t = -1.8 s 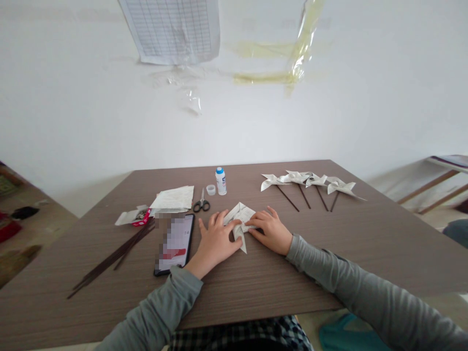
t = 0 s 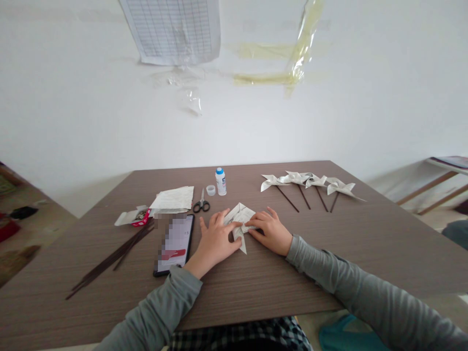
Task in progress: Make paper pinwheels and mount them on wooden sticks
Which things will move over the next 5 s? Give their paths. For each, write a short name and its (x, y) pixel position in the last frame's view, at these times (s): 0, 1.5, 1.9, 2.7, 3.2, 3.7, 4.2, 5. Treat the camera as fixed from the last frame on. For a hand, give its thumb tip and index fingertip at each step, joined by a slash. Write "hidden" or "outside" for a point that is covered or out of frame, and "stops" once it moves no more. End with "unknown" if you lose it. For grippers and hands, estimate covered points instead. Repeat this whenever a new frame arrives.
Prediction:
left hand: (237, 239)/(241, 227) (237, 239)/(242, 225) (237, 239)/(239, 222) (237, 239)/(242, 225) (237, 239)/(239, 223) (238, 239)/(240, 225) (237, 239)/(235, 221) (227, 234)/(231, 217)
right hand: (249, 229)/(243, 228) (249, 228)/(243, 228) (248, 229)/(243, 228) (249, 229)/(243, 228) (248, 229)/(243, 228) (248, 229)/(243, 228) (248, 229)/(243, 228) (257, 225)/(245, 225)

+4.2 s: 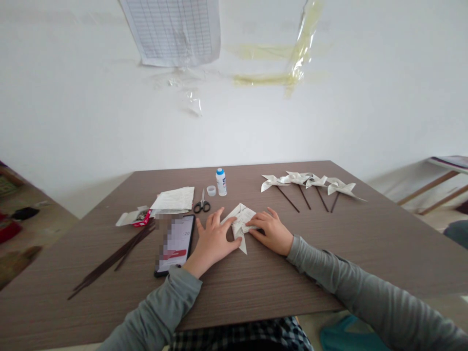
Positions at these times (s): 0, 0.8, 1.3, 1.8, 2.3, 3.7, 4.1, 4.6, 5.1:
partly folded paper pinwheel: (241, 221) (242, 224) (241, 224) (241, 225) (241, 226) (241, 225) (243, 226) (239, 227) (235, 228)
left hand: (238, 239)/(236, 221) (228, 235)/(231, 218) (233, 231)/(237, 218) (233, 236)/(240, 218) (234, 236)/(239, 225) (234, 236)/(238, 227) (231, 239)/(236, 229) (224, 242)/(231, 230) (220, 242)/(226, 229)
right hand: (249, 229)/(243, 228) (258, 226)/(246, 225) (250, 231)/(244, 225) (250, 229)/(238, 223) (251, 229)/(238, 221) (251, 225)/(242, 222) (251, 219)/(251, 221) (238, 195)/(238, 200) (224, 191)/(221, 191)

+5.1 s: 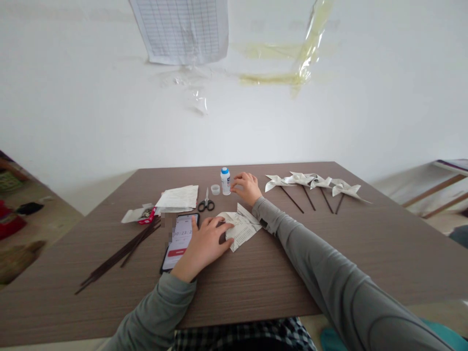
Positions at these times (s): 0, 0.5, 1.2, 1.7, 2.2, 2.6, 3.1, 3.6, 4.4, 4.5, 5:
partly folded paper pinwheel: (243, 226) (241, 226) (250, 226) (251, 227) (253, 228) stops
glue bottle with blue top: (226, 181) (226, 181) (255, 195) (260, 207) (259, 205) (258, 207) stops
left hand: (229, 239)/(234, 227) (229, 239)/(233, 227) (238, 239)/(243, 225) (240, 238)/(244, 226) (244, 240)/(247, 227) stops
right hand: (231, 189)/(229, 189) (231, 188)/(218, 182) (262, 196)/(247, 197) (265, 210)/(252, 203) (253, 213)/(255, 211) (251, 214)/(256, 213) stops

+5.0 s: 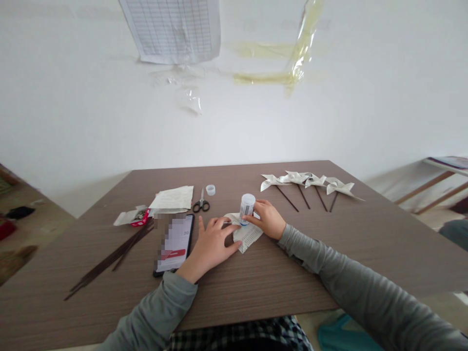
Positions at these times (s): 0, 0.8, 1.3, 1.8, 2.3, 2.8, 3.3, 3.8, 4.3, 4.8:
glue bottle with blue top: (247, 209) (255, 203) (260, 192) (261, 193) (260, 193) (239, 185) (220, 181) stops
left hand: (238, 242)/(241, 229) (237, 242)/(240, 229) (236, 242)/(240, 230) (236, 243)/(240, 229) (236, 243)/(240, 230) (232, 243)/(236, 228) (227, 243)/(231, 228) (227, 242)/(230, 228) (229, 241)/(233, 228) (233, 242)/(238, 229)
right hand: (241, 217)/(247, 216) (255, 205)/(248, 195) (263, 199)/(253, 189) (257, 199)/(266, 198) (259, 200)/(259, 189) (239, 191)/(238, 183) (222, 188)/(219, 178) (223, 189)/(219, 176) (242, 204)/(237, 199) (246, 235)/(242, 235)

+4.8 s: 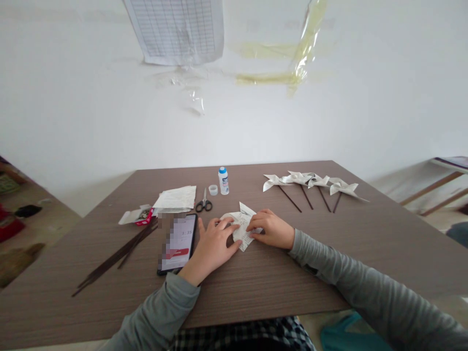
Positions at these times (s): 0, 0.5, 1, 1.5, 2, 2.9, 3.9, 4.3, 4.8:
right hand: (250, 234)/(246, 234) (249, 236)/(246, 235) (244, 246)/(246, 235) (245, 242)/(245, 233) (244, 245)/(245, 234) (250, 223)/(244, 221) (250, 223)/(248, 227) (249, 223)/(247, 226) (248, 227)/(247, 225)

